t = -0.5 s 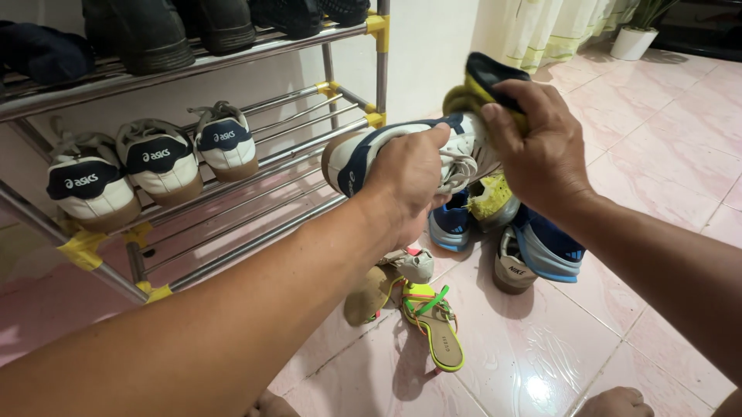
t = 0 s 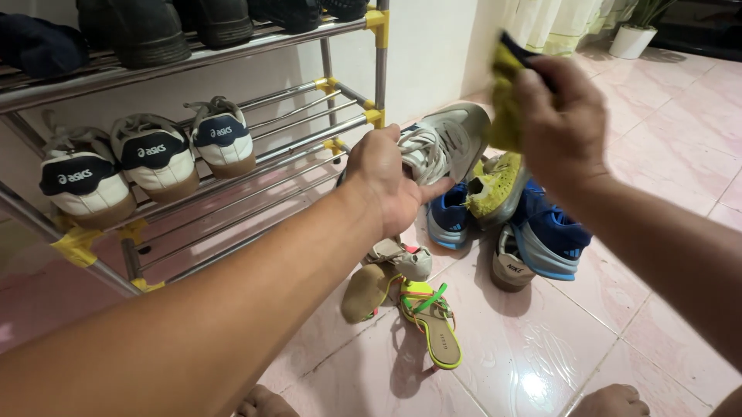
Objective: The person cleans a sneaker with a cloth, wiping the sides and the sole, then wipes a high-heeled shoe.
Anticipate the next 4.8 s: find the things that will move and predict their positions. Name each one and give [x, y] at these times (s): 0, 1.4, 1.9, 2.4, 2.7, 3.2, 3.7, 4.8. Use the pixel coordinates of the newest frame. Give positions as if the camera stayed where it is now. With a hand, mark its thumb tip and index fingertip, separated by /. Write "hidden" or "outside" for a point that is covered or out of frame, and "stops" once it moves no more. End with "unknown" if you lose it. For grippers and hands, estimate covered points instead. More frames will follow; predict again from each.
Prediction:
white and navy sneaker: [423, 148] [408, 139] [375, 151] [311, 143] [277, 114] [269, 116] [265, 126] [272, 117]
yellow and black cloth: [508, 93] [438, 188] [420, 169] [359, 149] [332, 182] [304, 169] [295, 142] [293, 117]
white and navy sneaker: [221, 138] [221, 138] [221, 138] [221, 138] [221, 138] [221, 138] [210, 127] [215, 124]
left hand: [396, 129]/[420, 130] [400, 120]/[413, 132] [353, 148]/[337, 164] [291, 150]/[307, 161] [271, 135]/[283, 144] [271, 128]/[282, 143] [259, 144]/[239, 130] [244, 140]/[237, 116]
right hand: [524, 77]/[519, 70] [431, 131]/[409, 146] [404, 122]/[388, 140] [325, 89]/[344, 126] [274, 134]/[317, 147] [272, 125]/[294, 152] [254, 141]/[275, 111] [279, 119]/[276, 91]

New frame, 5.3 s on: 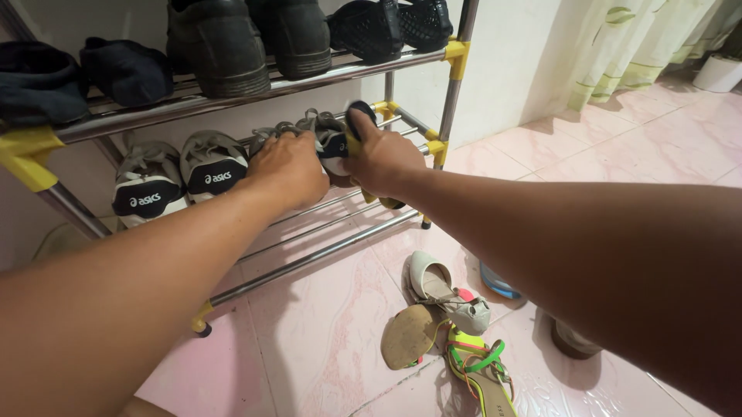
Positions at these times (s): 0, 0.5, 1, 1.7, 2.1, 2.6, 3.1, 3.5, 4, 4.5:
yellow and black cloth: [361, 148] [360, 153] [361, 144] [478, 220] [485, 314] [480, 336] [465, 321] [439, 299] [488, 240] [597, 215]
off-white high-heeled shoe: [446, 291] [446, 291] [446, 291] [446, 291] [446, 291] [450, 294] [442, 280] [428, 241] [474, 225] [505, 251]
white and navy sneaker: [278, 148] [279, 147] [281, 147] [299, 165] stops
left hand: [321, 178]/[307, 145] [313, 184]/[308, 149] [312, 179]/[312, 144] [440, 257]/[427, 204] [485, 350]/[462, 311] [473, 320]/[463, 342] [452, 292]/[463, 331] [421, 263]/[441, 276] [489, 266]/[499, 284] [507, 299]/[504, 303]
right hand: [341, 164]/[355, 112] [351, 150]/[355, 136] [357, 161]/[356, 118] [465, 222]/[475, 186] [480, 335]/[479, 294] [471, 352]/[481, 329] [456, 344]/[470, 313] [432, 322]/[443, 284] [478, 240]/[477, 234] [609, 185]/[612, 177]

